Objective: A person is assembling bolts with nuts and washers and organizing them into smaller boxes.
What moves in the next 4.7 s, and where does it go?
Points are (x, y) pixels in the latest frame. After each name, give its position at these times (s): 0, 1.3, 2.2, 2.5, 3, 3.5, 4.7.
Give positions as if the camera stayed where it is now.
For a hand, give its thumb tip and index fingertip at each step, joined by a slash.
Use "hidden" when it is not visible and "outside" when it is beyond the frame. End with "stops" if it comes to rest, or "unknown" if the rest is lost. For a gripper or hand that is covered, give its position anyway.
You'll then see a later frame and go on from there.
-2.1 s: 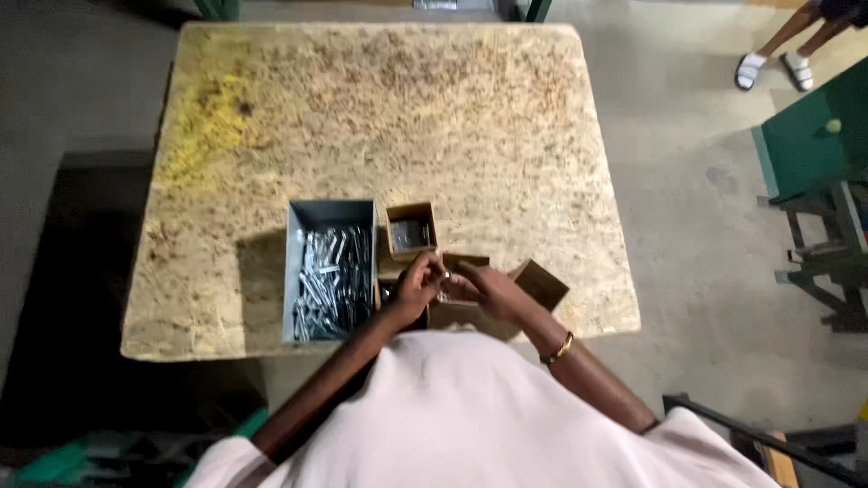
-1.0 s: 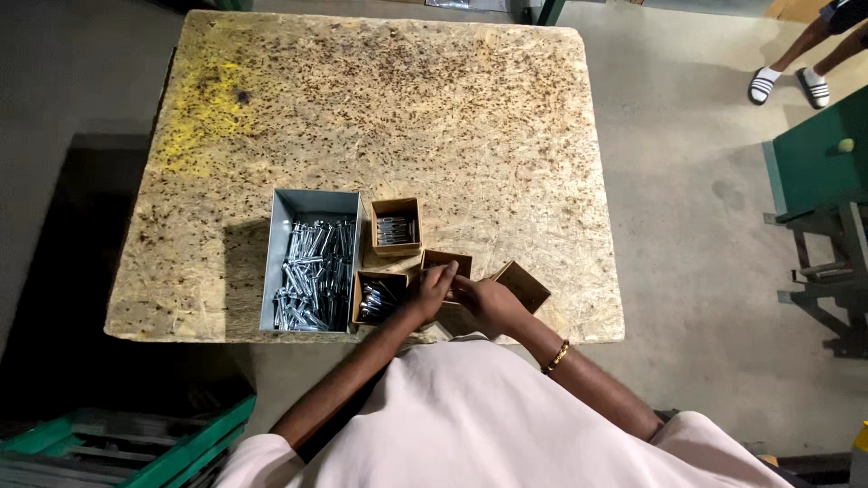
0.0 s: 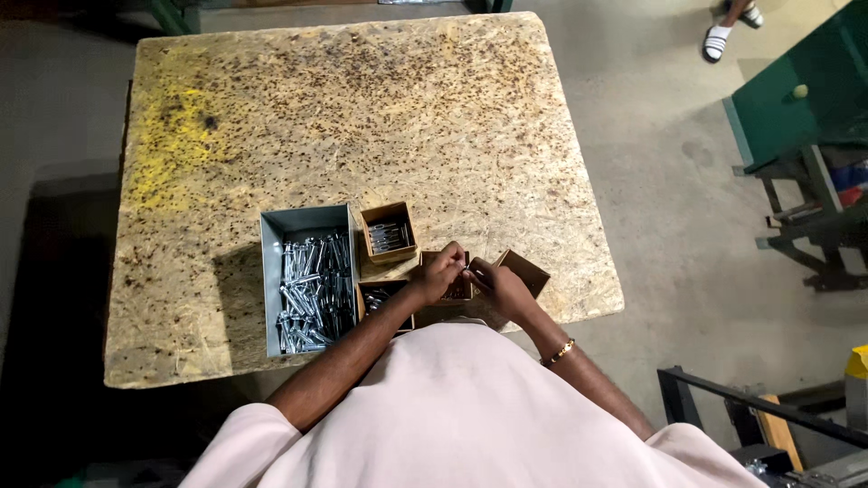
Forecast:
silver metal bolt: (467, 271) hidden (435, 222) (409, 237) hidden hidden hidden
left hand: (464, 259)/(465, 263) (449, 249)/(449, 250) (381, 300)/(383, 307) (396, 305)/(398, 310) (392, 307)/(390, 316) (394, 302)/(394, 313) (323, 309)/(314, 302)
right hand: (465, 277)/(466, 274) (517, 259)/(521, 272) (447, 204)/(429, 222) (405, 240)/(407, 241) (404, 217)/(399, 217) (401, 216)/(407, 205) (381, 272)/(380, 266)

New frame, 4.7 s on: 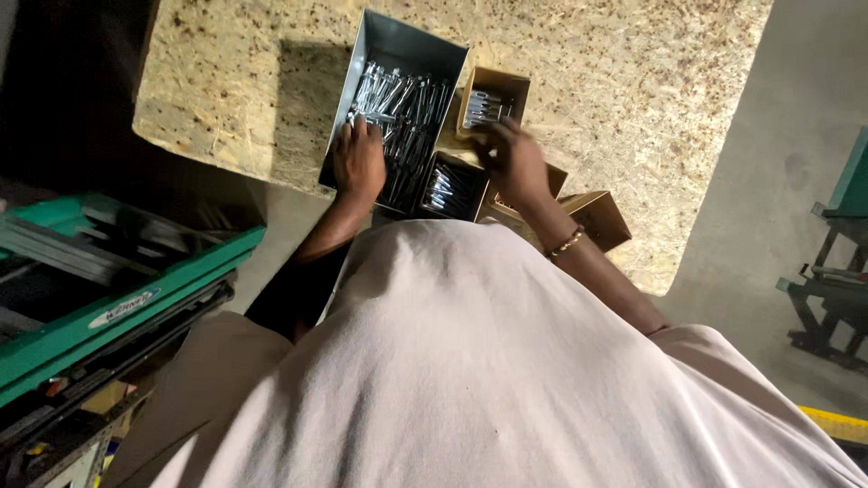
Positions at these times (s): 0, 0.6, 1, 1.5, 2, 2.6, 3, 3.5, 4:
silver metal bolt: hidden hidden (379, 143) (489, 131) (553, 174) (570, 209) (541, 197) (547, 194) (558, 192)
left hand: (378, 151)/(372, 140) (356, 156)/(339, 152) (380, 159)/(363, 151) (480, 143)/(490, 123) (534, 177)/(547, 166) (565, 207)/(562, 212) (527, 179)/(525, 161) (545, 163)/(539, 178) (553, 173)/(548, 191)
right hand: (474, 146)/(476, 138) (378, 137)/(386, 135) (399, 149)/(397, 135) (493, 125)/(483, 131) (557, 173)/(543, 163) (572, 218)/(563, 200) (560, 224)/(556, 195) (560, 214)/(554, 199) (563, 201)/(562, 192)

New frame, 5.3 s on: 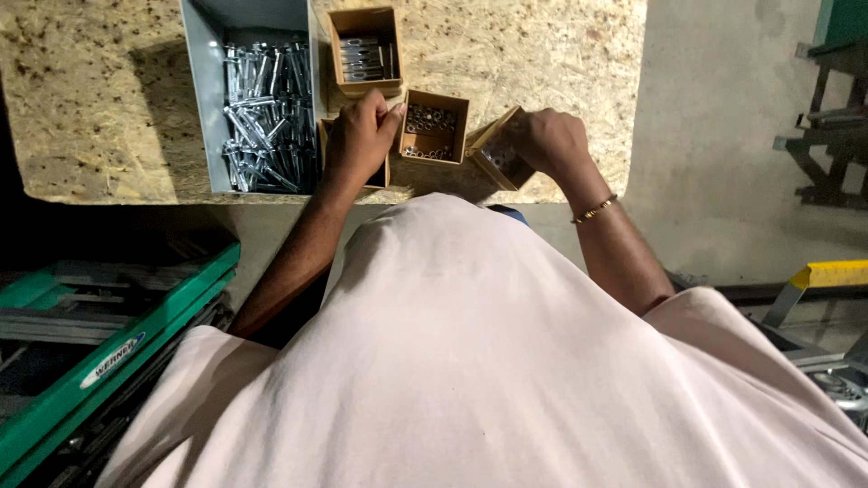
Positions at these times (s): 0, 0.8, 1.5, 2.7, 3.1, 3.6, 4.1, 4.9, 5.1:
silver metal bolt: hidden (380, 86) (389, 49) hidden hidden hidden hidden hidden hidden
silver metal bolt: hidden hidden hidden hidden hidden hidden (362, 109) (449, 141) (451, 135)
left hand: (401, 104)/(381, 121) (376, 114)/(369, 112) (358, 152)/(355, 159) (292, 135)/(293, 133) (224, 149)/(225, 146) (251, 215)/(253, 215) (355, 118)/(366, 121) (447, 132)/(446, 125) (447, 130)/(447, 120)
right hand: (508, 125)/(532, 141) (385, 47)/(380, 84) (392, 35)/(385, 37) (373, 56)/(373, 42) (287, 122)/(291, 115) (275, 107)/(291, 109) (386, 107)/(388, 99) (457, 168)/(452, 123) (463, 164)/(460, 124)

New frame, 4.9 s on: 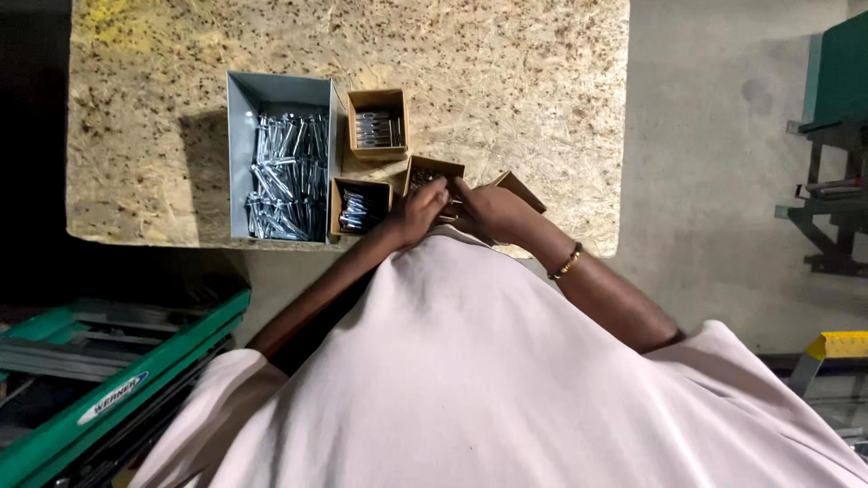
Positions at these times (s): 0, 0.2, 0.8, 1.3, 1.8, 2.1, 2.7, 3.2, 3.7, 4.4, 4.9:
left hand: (449, 191)/(449, 185) (450, 189)/(450, 181) (450, 186)/(447, 178) (449, 177)/(442, 169) (453, 171)/(460, 170) (449, 166)/(450, 179) (443, 174)/(444, 182) (451, 181)/(449, 187) (445, 165)/(444, 175) (443, 171)/(442, 180) (445, 175)/(444, 187)
right hand: (457, 222)/(453, 183) (462, 218)/(460, 183) (468, 213)/(456, 180) (460, 204)/(453, 172) (462, 203)/(459, 176) (455, 200)/(452, 171) (441, 199)/(440, 178) (452, 201)/(457, 183) (444, 201)/(448, 184) stops

